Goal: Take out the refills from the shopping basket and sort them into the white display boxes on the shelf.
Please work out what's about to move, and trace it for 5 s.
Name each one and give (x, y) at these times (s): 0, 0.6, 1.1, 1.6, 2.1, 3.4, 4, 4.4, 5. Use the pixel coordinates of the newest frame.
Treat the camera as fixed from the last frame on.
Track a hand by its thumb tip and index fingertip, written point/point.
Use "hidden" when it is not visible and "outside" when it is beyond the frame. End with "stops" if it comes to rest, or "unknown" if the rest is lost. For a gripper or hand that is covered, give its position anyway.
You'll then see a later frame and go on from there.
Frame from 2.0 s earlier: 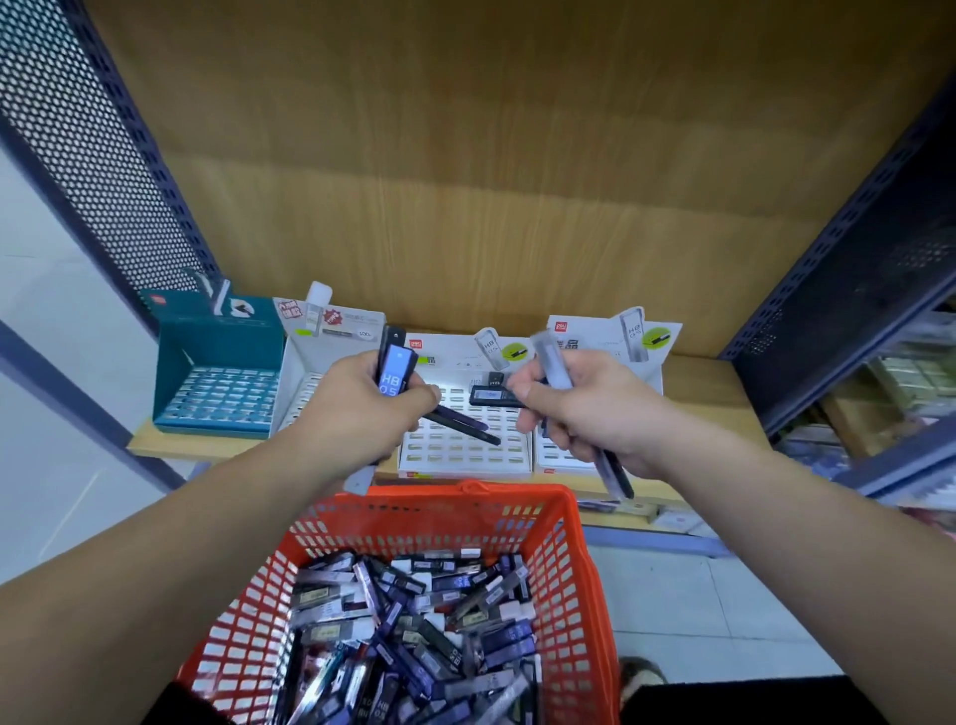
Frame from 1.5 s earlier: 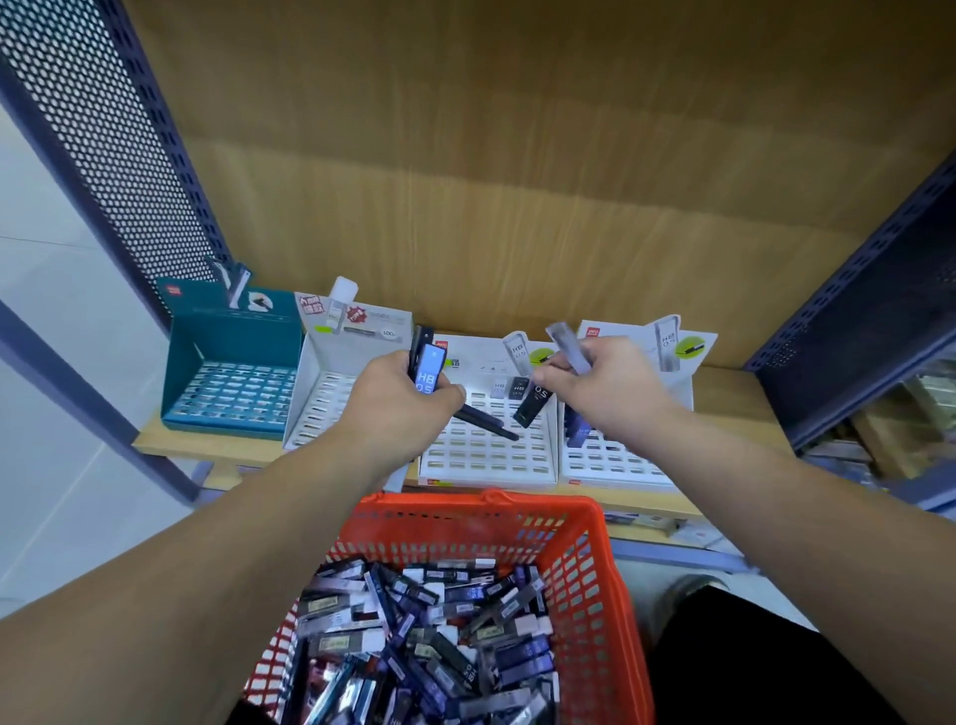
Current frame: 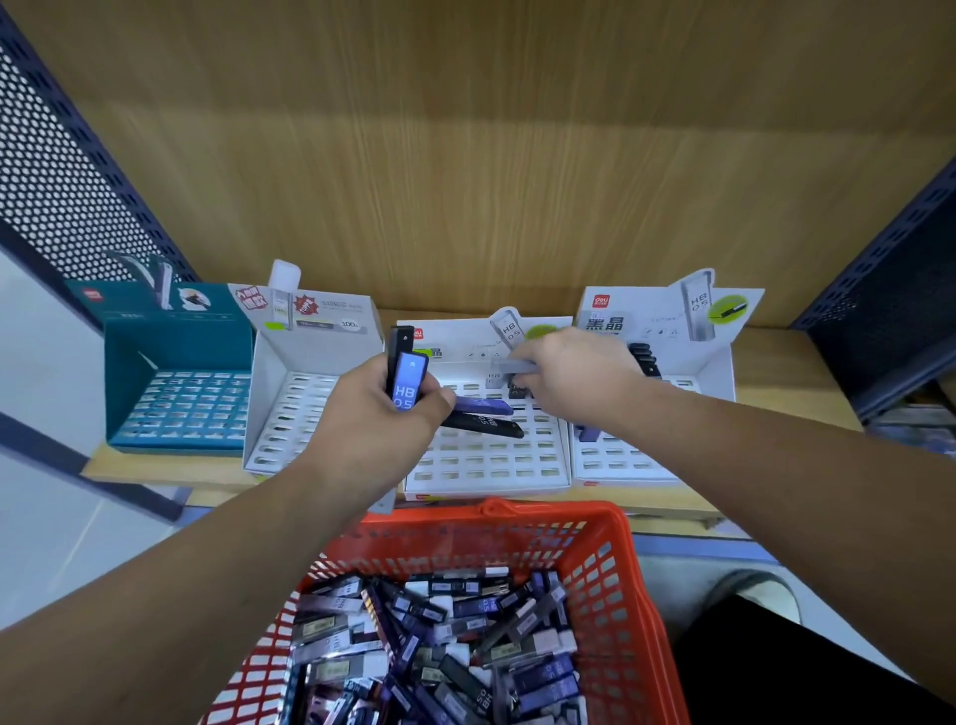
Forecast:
blue refill case: (481, 405) (602, 361) (613, 431) (599, 437) stops
black refill case: (481, 425) (575, 435) (544, 416) (549, 425) (614, 415) (649, 421) (660, 425) hidden hidden
black refill case: hidden hidden (498, 406) (504, 416) (573, 400) (590, 431) (678, 447) (663, 436) (665, 442)
black refill case: (400, 344) (487, 338) (479, 365) (485, 374) (550, 361) (570, 401) (591, 427) (605, 440) (623, 437)
blue refill case: (408, 383) (493, 387) (474, 412) (477, 420) (543, 407) (544, 428) (557, 436) (563, 444) (571, 445)
translucent white refill case: (384, 499) (465, 510) (449, 533) (447, 541) (523, 527) (503, 534) (504, 539) (503, 547) (513, 549)
translucent white refill case: (517, 366) (719, 318) (642, 385) (617, 398) (696, 356) (666, 378) (719, 367) (672, 384) (687, 370)
black refill case: hidden (745, 454) (749, 464) (753, 474) (757, 484) hidden hidden hidden hidden
left hand: (445, 383)/(433, 392) (547, 402)/(526, 386) (515, 440)/(510, 428) (523, 448)/(516, 437) (594, 417)/(584, 418) (586, 449)/(583, 444) (602, 447)/(582, 463) (598, 459)/(589, 464) (614, 454)/(600, 449)
right hand: (530, 371)/(532, 380) (661, 350)/(654, 352) (634, 411)/(630, 413) (618, 423)/(618, 422) (650, 389)/(647, 401) (650, 407)/(674, 404) (690, 404)/(703, 413) (664, 409)/(679, 417) (640, 381)/(651, 407)

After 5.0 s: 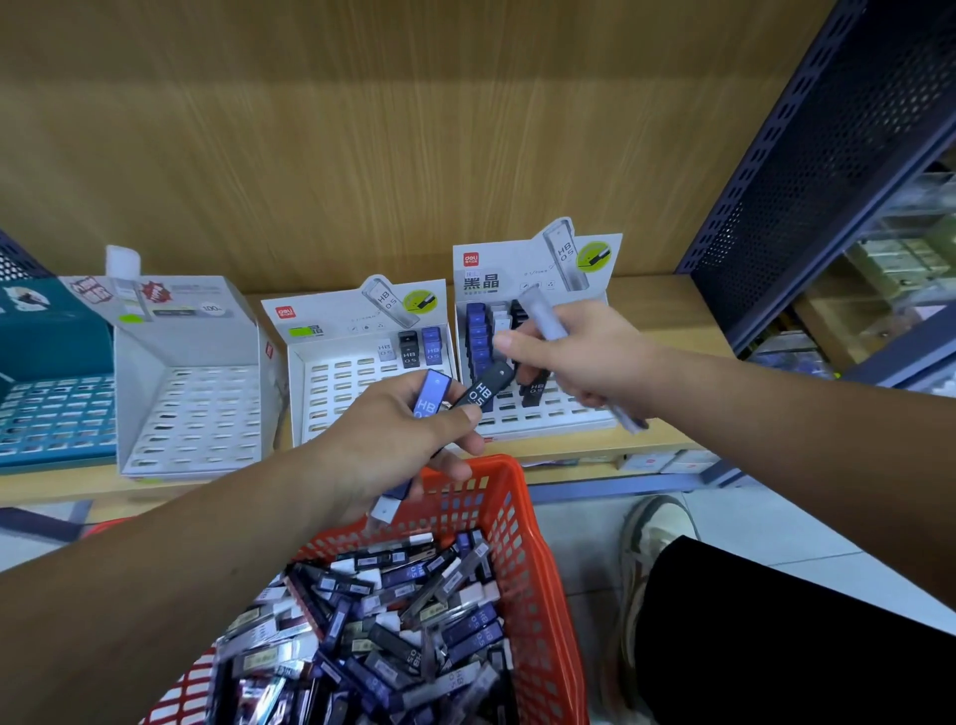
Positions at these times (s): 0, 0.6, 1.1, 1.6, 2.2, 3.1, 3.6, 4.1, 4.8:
black refill case: (485, 387) (545, 397) (539, 399) stops
blue refill case: (429, 401) (414, 405) (410, 427) (436, 415) (446, 416) (490, 401) stops
translucent white refill case: (385, 508) (370, 512) (380, 499) (393, 490) (393, 491) (393, 446) (414, 417) (441, 383) (527, 322)
translucent white refill case: hidden hidden hidden hidden hidden (346, 498) (357, 503) (319, 486) hidden
translucent white refill case: (544, 317) (580, 338) (551, 359) (555, 338) (518, 321) (506, 355) (504, 330) (523, 344) (633, 290)
black refill case: hidden hidden hidden hidden (595, 425) hidden hidden (649, 448) (642, 406)
left hand: (477, 405)/(469, 402) (468, 406)/(434, 454) (462, 360)/(446, 426) (467, 374)/(461, 409) (466, 359)/(472, 397) (404, 368)/(424, 409) (436, 388)/(445, 424) (407, 391)/(401, 395) (506, 295)/(512, 284)
right hand: (499, 332)/(518, 357) (561, 369)/(573, 375) (549, 380)/(559, 385) (545, 375)/(558, 364) (474, 358)/(479, 370) (499, 377)/(503, 379) (469, 361)/(487, 364) (483, 371)/(511, 405) (578, 260)/(604, 309)

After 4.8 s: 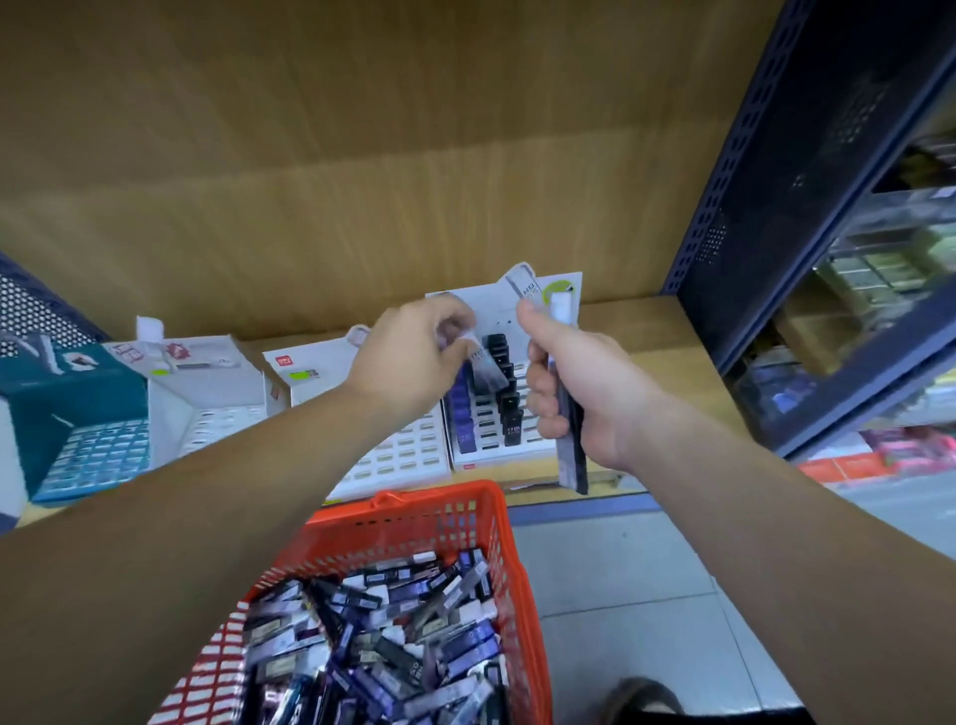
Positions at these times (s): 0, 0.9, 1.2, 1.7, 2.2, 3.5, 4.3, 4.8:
translucent white refill case: hidden hidden (494, 377) (465, 365) (481, 390) hidden (484, 390) hidden
translucent white refill case: hidden hidden hidden hidden (580, 390) (519, 395) (459, 383) (485, 392)
translucent white refill case: (563, 336) (565, 363) (551, 352) (568, 377) (588, 362) (551, 376) (537, 383) (537, 380)
black refill case: (575, 441) (613, 472) (594, 469) (590, 474) (608, 459) (603, 472) (586, 466) (618, 470)
left hand: (465, 340)/(471, 330) (472, 323)/(486, 324) (475, 297)/(511, 313) (456, 338)/(453, 317) (473, 386)/(477, 372) (497, 395)/(503, 395) (443, 369)/(455, 347) (494, 375)/(464, 376)
right hand: (514, 312)/(538, 355) (528, 388)/(526, 389) (513, 375)/(508, 386) (532, 396)/(533, 406) (550, 344)/(547, 378) (525, 372)/(525, 400) (526, 378)/(525, 391) (541, 389)/(551, 399)

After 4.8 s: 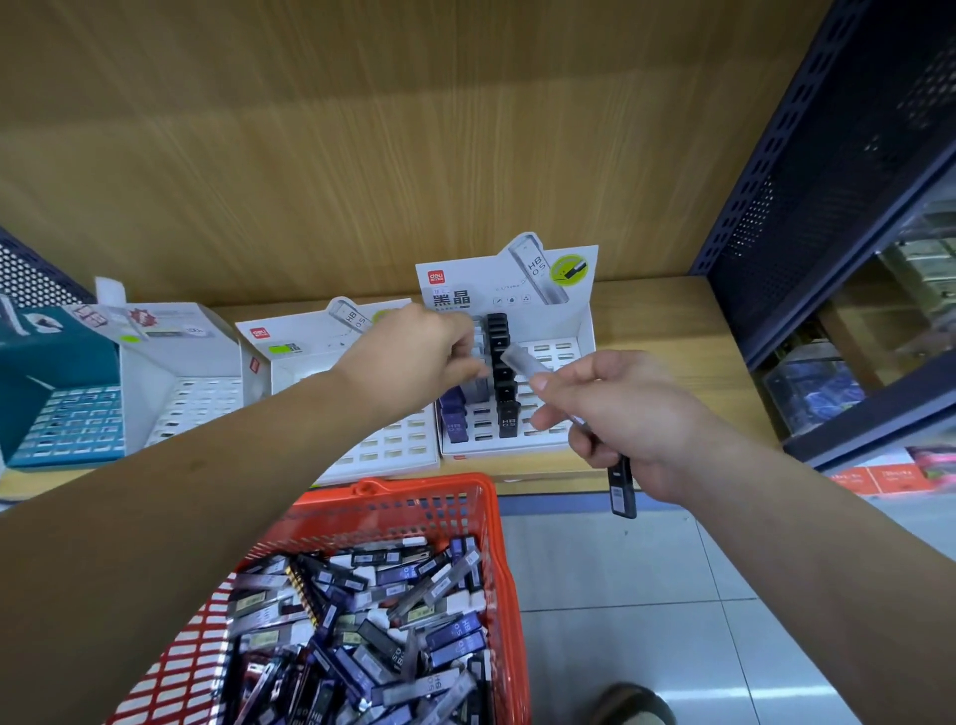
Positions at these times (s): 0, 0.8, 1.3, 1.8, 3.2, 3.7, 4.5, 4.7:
translucent white refill case: (476, 380) (479, 401) hidden hidden hidden hidden hidden hidden
translucent white refill case: (535, 371) (517, 375) (470, 376) (476, 398) (480, 406) stops
black refill case: (621, 481) (582, 446) (559, 425) (576, 400) (524, 328) stops
left hand: (488, 362)/(454, 360) (468, 389)/(465, 395) (470, 371)/(490, 333) (465, 385)/(479, 375) (519, 319)/(523, 316) (515, 316)/(521, 314) (513, 317)/(516, 319) (517, 320)/(525, 317)
right hand: (539, 382)/(549, 394) (546, 353)/(546, 356) (522, 365)/(513, 349) (597, 361)/(579, 342) (552, 411)/(572, 435) (550, 403)/(567, 430) stops

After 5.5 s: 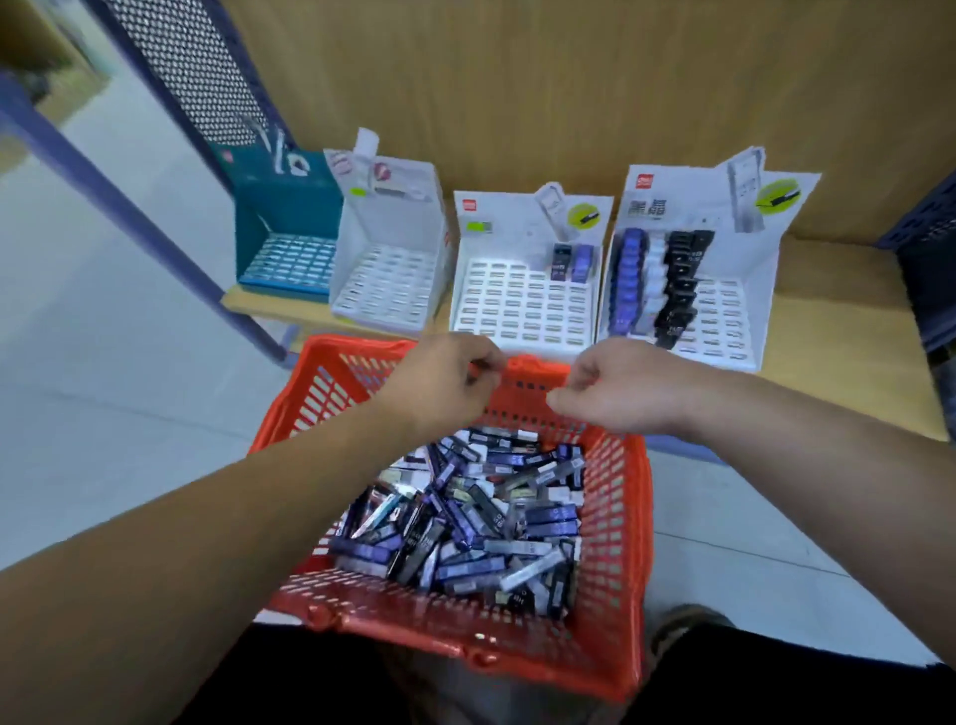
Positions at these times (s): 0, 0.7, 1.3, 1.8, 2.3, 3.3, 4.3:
blue refill case: hidden hidden hidden hidden (467, 412) (612, 298) (729, 243)
translucent white refill case: hidden hidden hidden hidden (482, 402) (703, 233) (834, 286)
bunch of clear refill cases: hidden hidden (503, 503) (499, 459) (522, 448) (718, 329) (836, 355)
left hand: (488, 380)/(500, 373) (433, 546)/(441, 520) (434, 520)/(436, 510) (441, 513)/(442, 515) (431, 376)/(443, 401) (596, 349)/(594, 306) (726, 229)/(742, 225)
right hand: (549, 393)/(585, 411) (517, 603)/(508, 472) (499, 538)/(515, 482) (495, 485)/(509, 450) (474, 453)/(474, 454) (638, 281)/(646, 275) (785, 317)/(787, 316)

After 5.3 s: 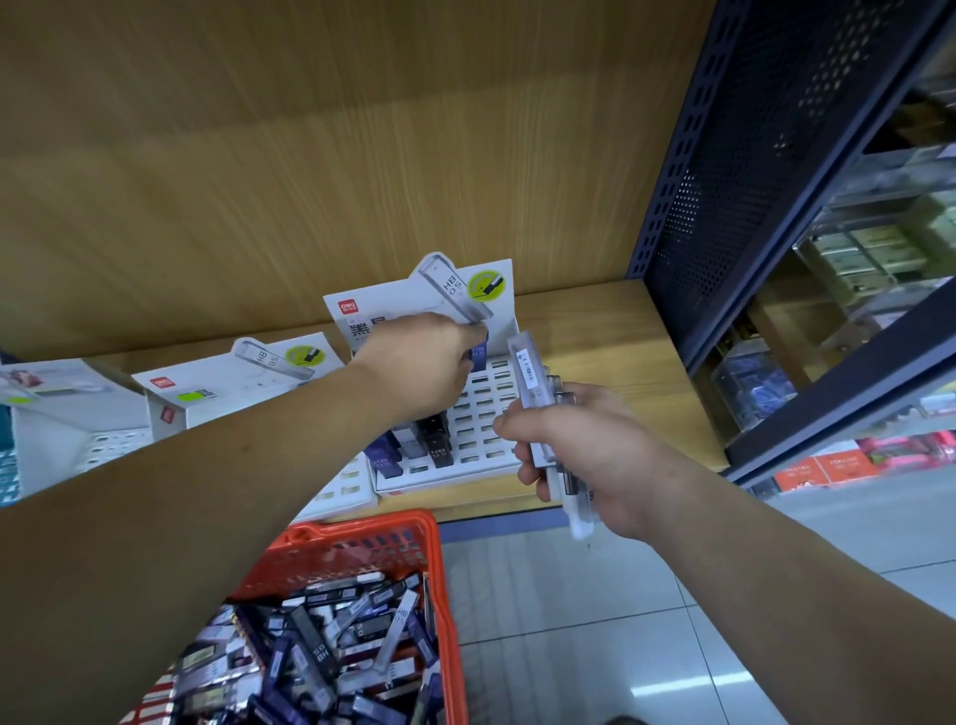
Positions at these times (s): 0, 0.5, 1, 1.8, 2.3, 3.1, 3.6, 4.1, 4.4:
translucent white refill case: (530, 381) (416, 396) (387, 414) (391, 447) (387, 468) (395, 461) (402, 460) (409, 460) (413, 460)
translucent white refill case: hidden hidden (458, 383) (469, 408) (487, 402) (482, 410) (485, 462) (455, 397) (497, 319)
bunch of clear refill cases: (565, 456) (494, 470) (496, 441) (513, 462) (523, 453) (528, 460) (550, 496) (574, 440) (579, 432)
left hand: (461, 350)/(472, 346) (411, 353)/(414, 369) (352, 433)/(361, 404) (388, 434)/(396, 422) (392, 449)/(391, 442) (392, 447)/(402, 447) (447, 437)/(473, 406) (457, 421)/(492, 318) (490, 319)/(515, 303)
right hand: (499, 427)/(508, 420) (385, 447)/(412, 443) (421, 398)/(432, 400) (430, 398)/(459, 423) (453, 365)/(468, 407) (460, 402)/(462, 423) (446, 446)/(464, 456) (506, 408)/(509, 418) (538, 375)/(530, 400)

